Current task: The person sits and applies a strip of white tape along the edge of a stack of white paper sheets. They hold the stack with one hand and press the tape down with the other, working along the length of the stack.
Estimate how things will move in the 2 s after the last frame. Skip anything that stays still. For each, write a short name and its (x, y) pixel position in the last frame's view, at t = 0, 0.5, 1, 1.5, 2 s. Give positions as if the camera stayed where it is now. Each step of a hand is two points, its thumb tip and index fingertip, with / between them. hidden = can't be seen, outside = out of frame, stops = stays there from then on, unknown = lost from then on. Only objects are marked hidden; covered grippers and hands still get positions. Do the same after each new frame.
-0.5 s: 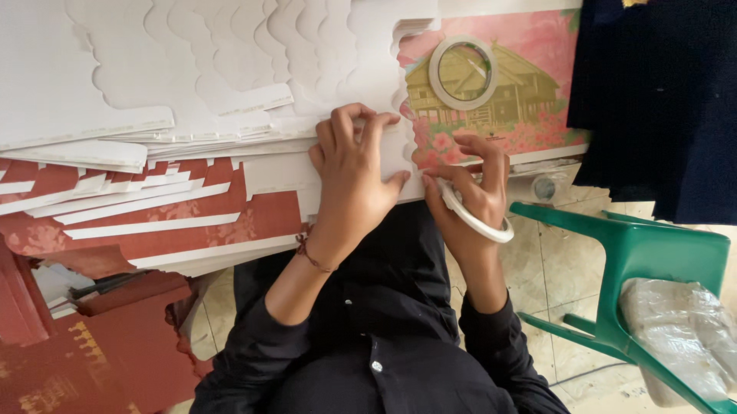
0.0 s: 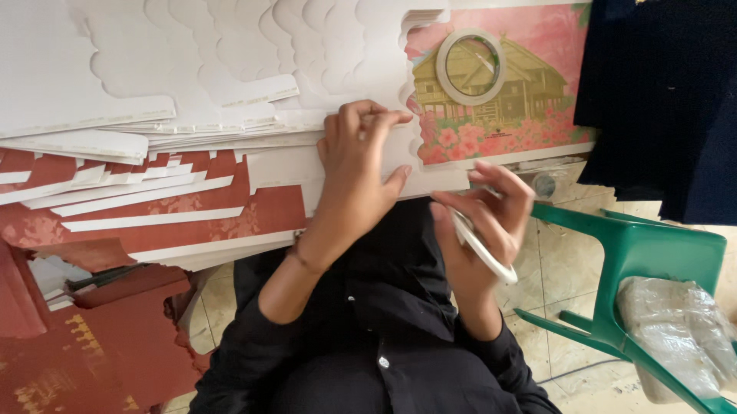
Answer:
white tape roll: (481, 245) (383, 233) (498, 225) (520, 212) (531, 220)
white scalloped paper sheet: (334, 144) (334, 144) (334, 144) (334, 144) (332, 122)
left hand: (407, 175)/(406, 121) (299, 199)/(268, 142) (318, 207)/(282, 139) (365, 195)/(318, 129) (264, 163)/(271, 151)
right hand: (433, 200)/(437, 193) (320, 206)/(324, 207) (435, 185)/(451, 188) (468, 177)/(479, 181) (472, 172)/(483, 172)

